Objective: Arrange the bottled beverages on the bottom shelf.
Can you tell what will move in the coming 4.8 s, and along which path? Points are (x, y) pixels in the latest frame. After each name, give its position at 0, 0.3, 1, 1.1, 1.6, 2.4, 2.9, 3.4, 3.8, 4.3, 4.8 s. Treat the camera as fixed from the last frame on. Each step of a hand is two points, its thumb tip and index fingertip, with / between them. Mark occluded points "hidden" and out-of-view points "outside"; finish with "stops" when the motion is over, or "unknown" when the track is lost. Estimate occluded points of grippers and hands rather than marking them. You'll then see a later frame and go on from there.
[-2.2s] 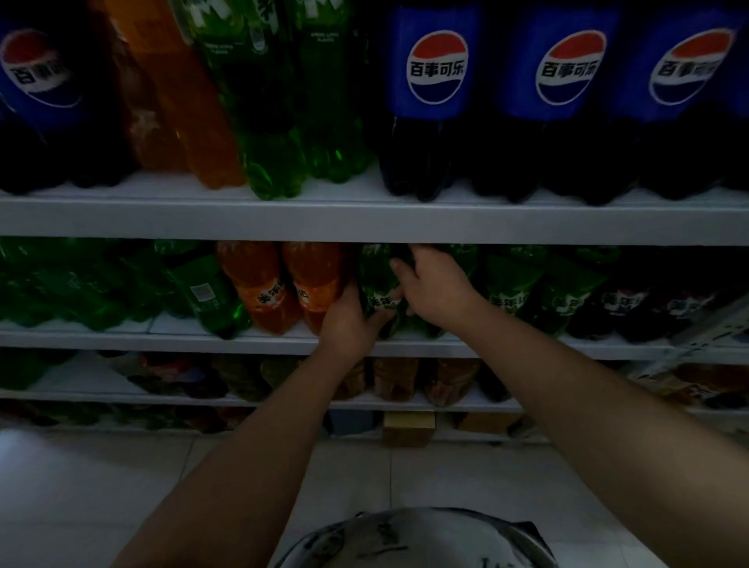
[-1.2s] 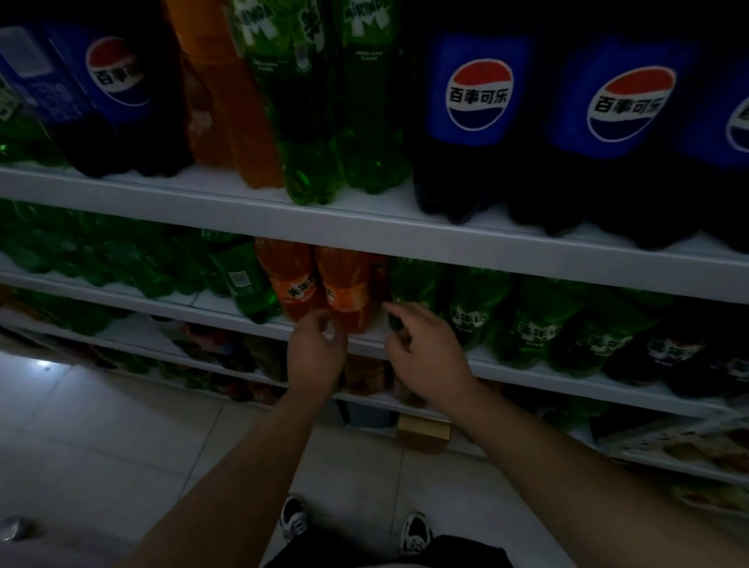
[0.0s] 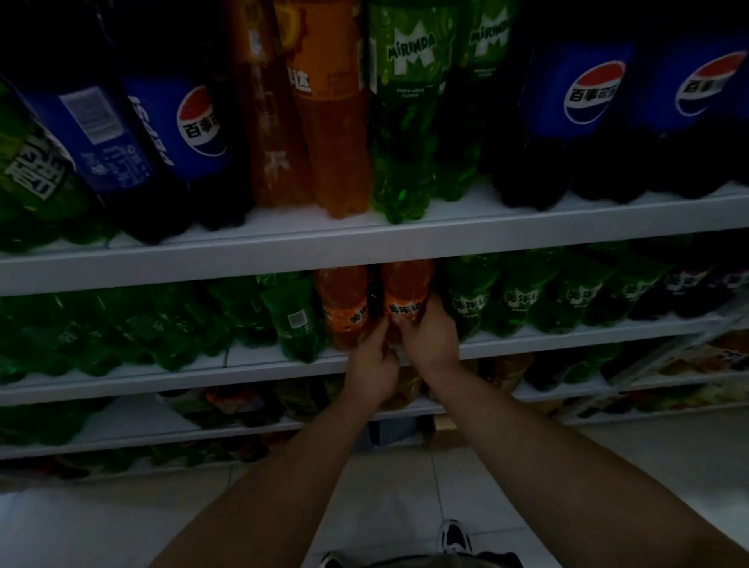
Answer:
orange Mirinda bottle: (344, 307) (345, 302) (347, 299) (351, 300) (357, 302) (363, 308) stops
left hand: (386, 347)/(390, 307) (374, 343)/(369, 317) (369, 298)/(327, 292) (372, 301)/(338, 292) (373, 319)/(334, 301) (290, 347)/(271, 326) (285, 356)/(277, 324) (286, 356)/(286, 319) (287, 355)/(283, 317) (241, 338)/(239, 320) (218, 358)/(224, 322)
right hand: (396, 309)/(415, 295) (400, 310)/(416, 294) (418, 343)/(422, 314) (412, 333)/(417, 311) (394, 324)/(421, 304) (351, 360)/(343, 344) (310, 351)/(304, 319) (307, 352)/(304, 310) (318, 348)/(303, 311) (287, 359)/(282, 332) (231, 342)/(253, 301)

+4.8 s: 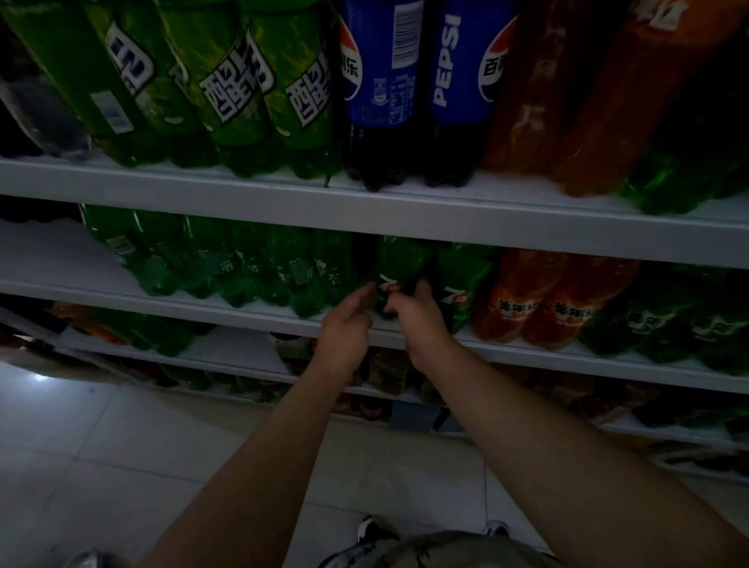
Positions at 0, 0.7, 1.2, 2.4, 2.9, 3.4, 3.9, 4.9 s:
green Sprite bottle: (336, 269) (336, 269) (336, 269) (348, 278) (345, 276) (340, 277) (336, 277) (346, 279)
left hand: (363, 317)/(372, 282) (375, 305)/(381, 267) (374, 308)/(372, 269) (312, 302)/(287, 299) (318, 305)/(285, 293) (314, 299)/(289, 291) (315, 269)/(276, 253) (303, 242)/(301, 223)
right hand: (385, 305)/(403, 268) (387, 328)/(402, 275) (394, 332)/(413, 289) (326, 293)/(357, 268) (320, 282)/(364, 251) (320, 272)/(359, 233) (314, 239)/(345, 232) (330, 233)/(345, 220)

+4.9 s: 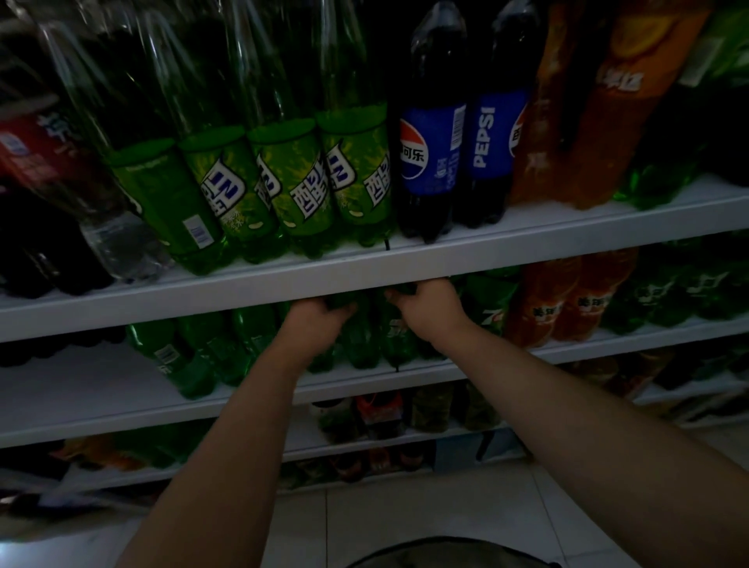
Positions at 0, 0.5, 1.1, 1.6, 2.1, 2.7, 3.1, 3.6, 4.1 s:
small green 7Up bottle: hidden hidden hidden hidden hidden hidden hidden outside (735, 346)
left hand: (357, 302)/(345, 286) (359, 299)/(344, 279) (368, 292)/(345, 272) (364, 294)/(344, 274) (368, 295)/(351, 311) (372, 310)/(336, 297) (493, 389)/(469, 368) (698, 364)/(668, 346) (718, 378)/(697, 351)
right hand: (382, 287)/(389, 273) (384, 288)/(393, 280) (381, 287)/(390, 284) (383, 282)/(386, 280) (448, 325)/(442, 304) (505, 385)/(497, 375) (588, 391)/(583, 387) outside/(741, 358) (715, 368)/(722, 349)

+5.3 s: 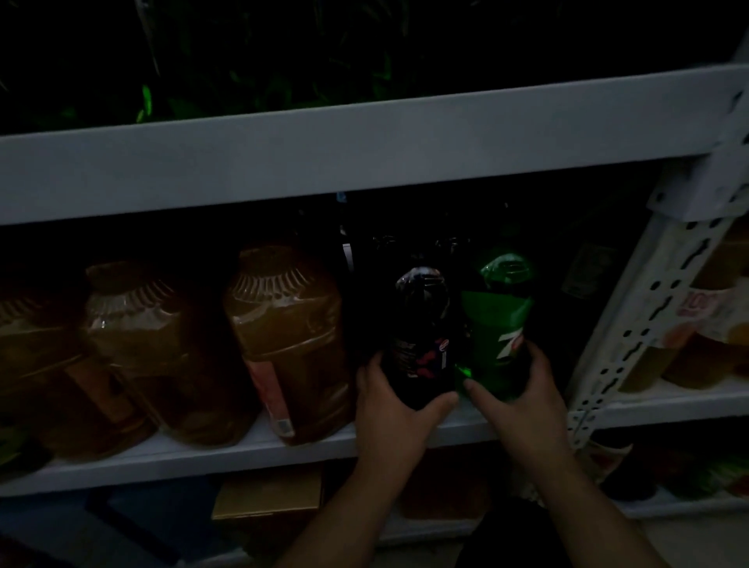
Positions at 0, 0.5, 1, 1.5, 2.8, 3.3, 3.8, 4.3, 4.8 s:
left hand: (456, 396)/(386, 344) (468, 401)/(386, 339) (452, 386)/(378, 340) (449, 385)/(379, 338) (442, 396)/(393, 333) (231, 405)/(249, 371) (259, 401)/(254, 376) (202, 410)/(185, 379) (147, 409)/(129, 375)
right hand: (464, 381)/(517, 332) (465, 380)/(508, 328) (463, 380)/(505, 327) (467, 383)/(509, 327) (470, 383)/(512, 333) (266, 411)/(331, 350) (282, 406)/(334, 333) (298, 391)/(333, 329) (186, 419)/(231, 363)

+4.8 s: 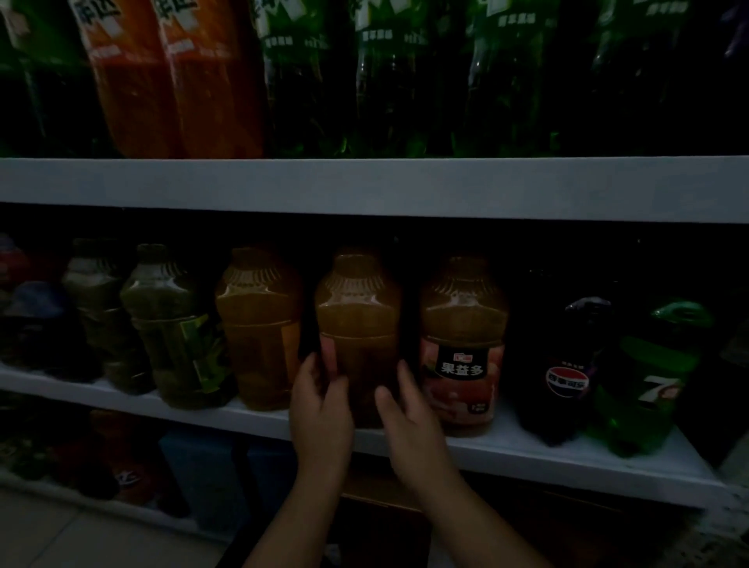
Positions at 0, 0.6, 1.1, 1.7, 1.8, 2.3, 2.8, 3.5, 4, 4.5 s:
peach juice bottle with pink label: (359, 337) (369, 336) (361, 337) (363, 337) (360, 337) (363, 336) (367, 337) (372, 396) stops
orange juice bottle with orange label: (262, 330) (263, 324) (273, 332) (277, 330) (271, 330) (271, 328) (277, 334) stops
left hand: (341, 371)/(325, 343) (310, 322)/(216, 298) (293, 342)/(217, 278) (280, 362)/(254, 332) (264, 366)/(246, 332) (306, 353)/(229, 316) (289, 371)/(249, 319) (274, 366)/(249, 327) (230, 352)/(144, 333) (200, 356)/(162, 324)
right hand: (373, 385)/(398, 352) (318, 370)/(406, 352) (345, 384)/(383, 333) (346, 373)/(385, 329) (349, 373)/(379, 330) (331, 378)/(395, 328) (342, 379)/(392, 326) (323, 420)/(330, 375) (255, 452)/(245, 424) (160, 404)/(206, 346)

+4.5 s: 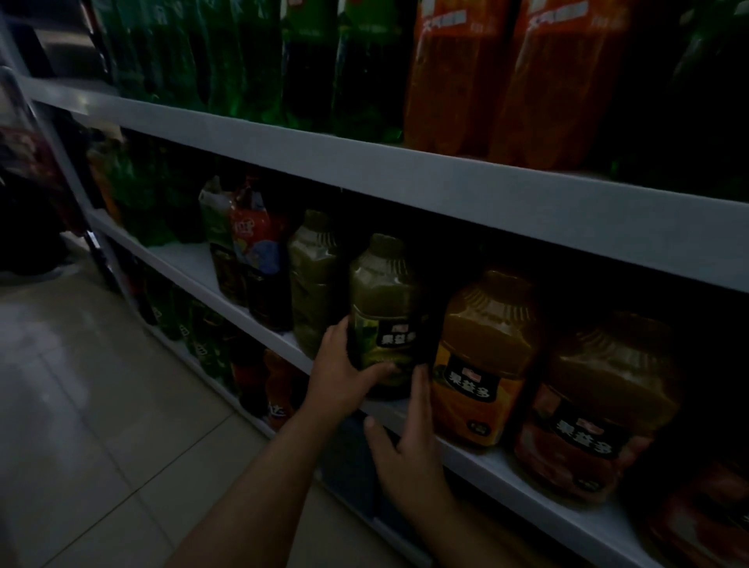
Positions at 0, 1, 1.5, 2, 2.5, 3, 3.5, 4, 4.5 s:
green kiwi juice bottle: (386, 319) (393, 329) (440, 334) stops
green kiwi juice bottle: (317, 283) (317, 283) (326, 284) (340, 291) (344, 291) (338, 288) (353, 290) stops
left hand: (397, 359)/(366, 312) (367, 346)/(364, 314) (288, 309)/(285, 278) (270, 305)/(283, 280) (283, 309)/(297, 269) (277, 314)/(289, 285) (284, 278)/(295, 259) (291, 303)/(310, 276) (283, 317)/(295, 284)
right hand: (366, 406)/(417, 361) (347, 365)/(411, 342) (276, 344)/(305, 314) (273, 351)/(305, 315) (282, 344)/(301, 307) (278, 337)/(315, 299) (303, 315)/(345, 298) (321, 323)/(347, 295) (323, 327)/(349, 302)

